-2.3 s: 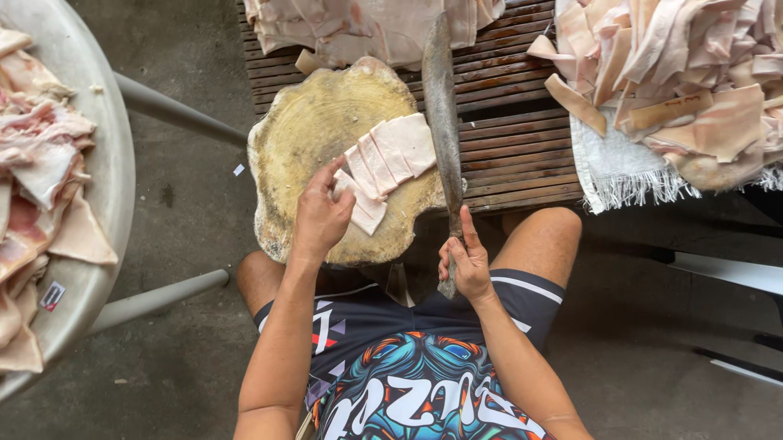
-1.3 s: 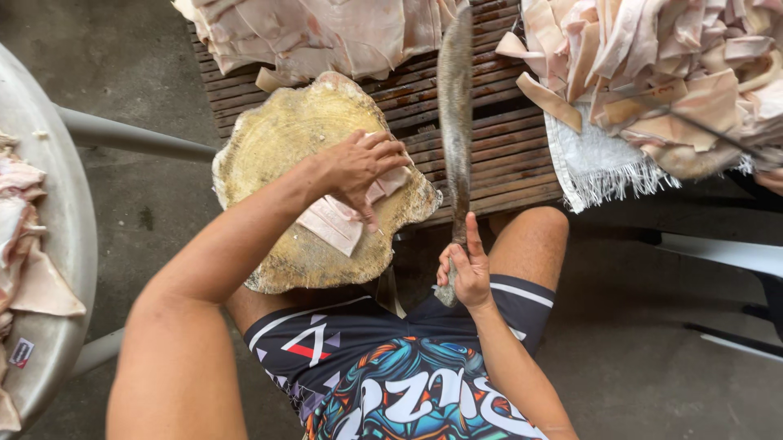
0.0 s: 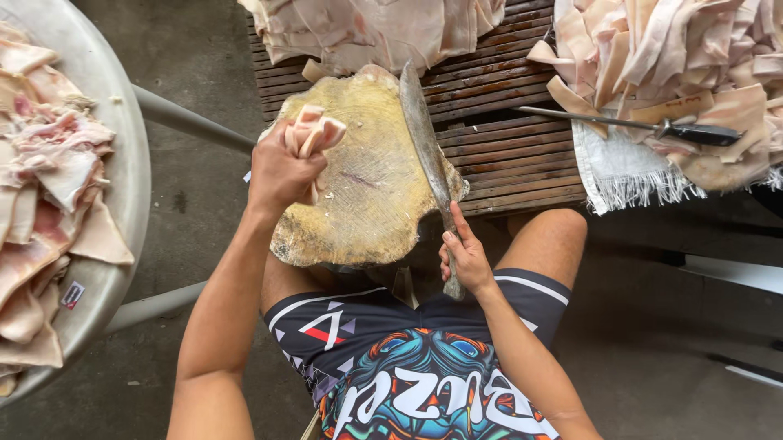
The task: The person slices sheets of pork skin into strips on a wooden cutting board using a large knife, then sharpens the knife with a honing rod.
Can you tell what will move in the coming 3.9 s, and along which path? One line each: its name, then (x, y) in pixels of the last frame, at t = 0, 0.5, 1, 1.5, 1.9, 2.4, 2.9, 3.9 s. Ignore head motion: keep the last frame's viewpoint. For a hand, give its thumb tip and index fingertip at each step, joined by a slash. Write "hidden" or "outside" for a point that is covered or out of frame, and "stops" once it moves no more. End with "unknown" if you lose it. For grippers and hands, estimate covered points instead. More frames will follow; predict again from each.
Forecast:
large machete-style knife: (433, 174) (464, 150) (740, 108) (704, 125) (478, 116) (386, 157) (323, 227) (326, 233)
black-handled honing rod: (630, 123) (630, 123) (615, 121) (589, 131) (437, 193) (370, 179) (418, 168) (409, 155)
bunch of short pork skin strips: (312, 137) (370, 182) hidden hidden hidden hidden hidden hidden
left hand: (319, 157)/(312, 131) (377, 178)/(370, 168) (660, 123)/(671, 99) (579, 133)/(595, 124) (434, 217)/(441, 211) (381, 238)/(359, 218) (400, 253)/(399, 239) (398, 258)/(397, 256)
right hand: (445, 233)/(452, 199) (477, 237)/(488, 200) (671, 187)/(719, 167) (653, 227)/(691, 195) (487, 197)/(501, 152) (428, 231)/(441, 193) (435, 239)/(445, 226) (455, 230)/(469, 226)

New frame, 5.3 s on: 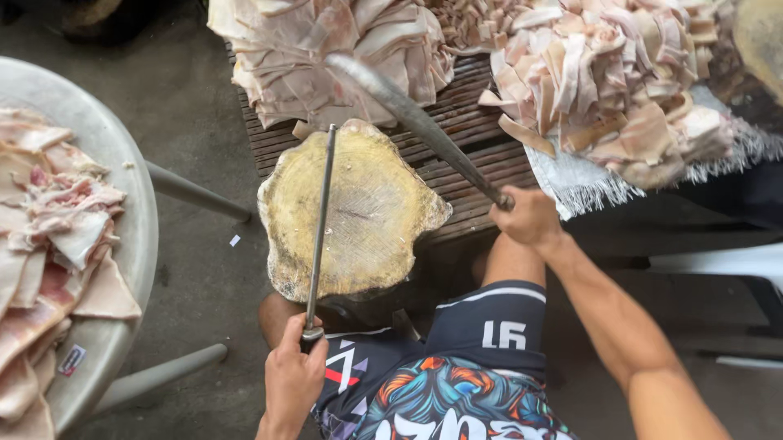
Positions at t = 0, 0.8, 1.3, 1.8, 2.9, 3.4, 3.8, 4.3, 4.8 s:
large machete-style knife: (434, 137) (270, 346) (264, 327) (289, 269) hidden (288, 274) (419, 146) (430, 136) (415, 161)
black-handled honing rod: (318, 251) (407, 196) (390, 201) (372, 217) (330, 258) (338, 238) (327, 238) (330, 242) (323, 242)
left hand: (327, 337)/(318, 318) (375, 308)/(373, 291) (380, 307)/(374, 295) (369, 307)/(364, 295) (340, 299)/(344, 291) (358, 305)/(351, 316) (353, 331)/(346, 353) (353, 333)/(347, 351) (339, 330)/(336, 344)
right hand: (487, 202)/(493, 200) (415, 272)/(425, 265) (422, 287)/(430, 279) (430, 271)/(436, 265) (471, 234)/(477, 238) (386, 287)/(393, 276) (460, 221)/(465, 214) (472, 211)/(475, 205) (469, 220)/(478, 216)

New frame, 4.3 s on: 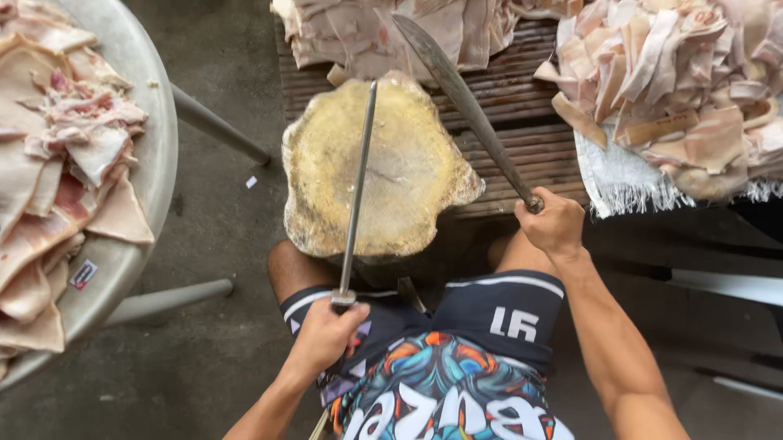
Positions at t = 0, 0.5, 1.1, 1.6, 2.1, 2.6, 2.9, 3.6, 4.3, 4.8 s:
large machete-style knife: (475, 116) (455, 141) (462, 99) (478, 123) (462, 141) (403, 250) (353, 192) (376, 161) (464, 183) (568, 101)
black-handled honing rod: (356, 214) (350, 213) (341, 205) (348, 229) (350, 207) (402, 199) (373, 215) (402, 180) (447, 164) (481, 119)
left hand: (369, 308)/(361, 324) (356, 303)/(350, 316) (353, 311)/(348, 328) (364, 313)/(355, 332) (358, 300)/(355, 311) (358, 310)/(355, 306) (365, 303)/(359, 316) (390, 259)/(382, 269) (391, 258)/(385, 257) (479, 167)/(464, 176)
right hand: (507, 201)/(510, 194) (503, 209)/(513, 207) (495, 198)/(501, 192) (507, 203)/(514, 200) (494, 201)/(498, 192) (472, 236)/(479, 233) (449, 251)/(455, 246) (426, 251)/(435, 254) (522, 214)/(527, 209) (518, 190)/(526, 199)

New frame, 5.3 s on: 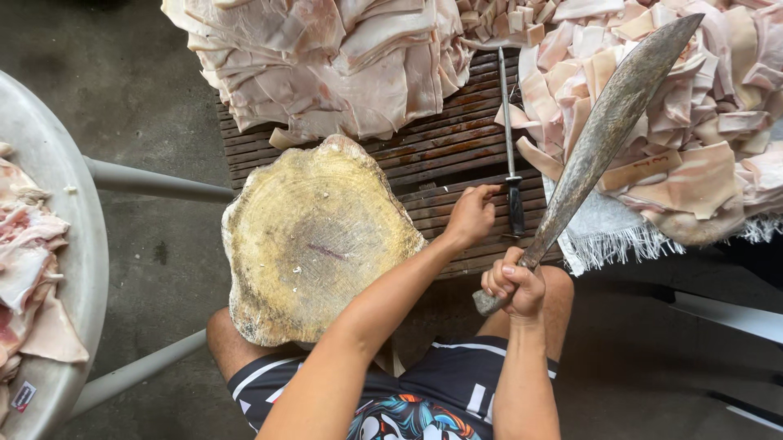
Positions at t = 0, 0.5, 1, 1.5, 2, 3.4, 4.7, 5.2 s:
large machete-style knife: (585, 169) (420, 215) (411, 213) (402, 210) (398, 205) (399, 229) (364, 245) (334, 275)
long pork skin strip: (285, 138) (280, 143) (294, 135) (307, 131) (320, 284) (301, 269) (304, 271) (318, 274)
left hand: (489, 201)/(495, 184) (285, 144)/(263, 138) (298, 137)/(281, 120) (278, 164)/(276, 158) (278, 335)/(282, 309) (297, 311)/(283, 298) (269, 290)/(250, 289) (276, 280)/(271, 266)
right hand: (511, 268)/(515, 277) (421, 289)/(428, 295) (410, 287)/(414, 292) (401, 283)/(408, 288) (401, 279)/(407, 284) (418, 295)/(417, 287) (401, 383)/(397, 378) (392, 339)/(381, 308)

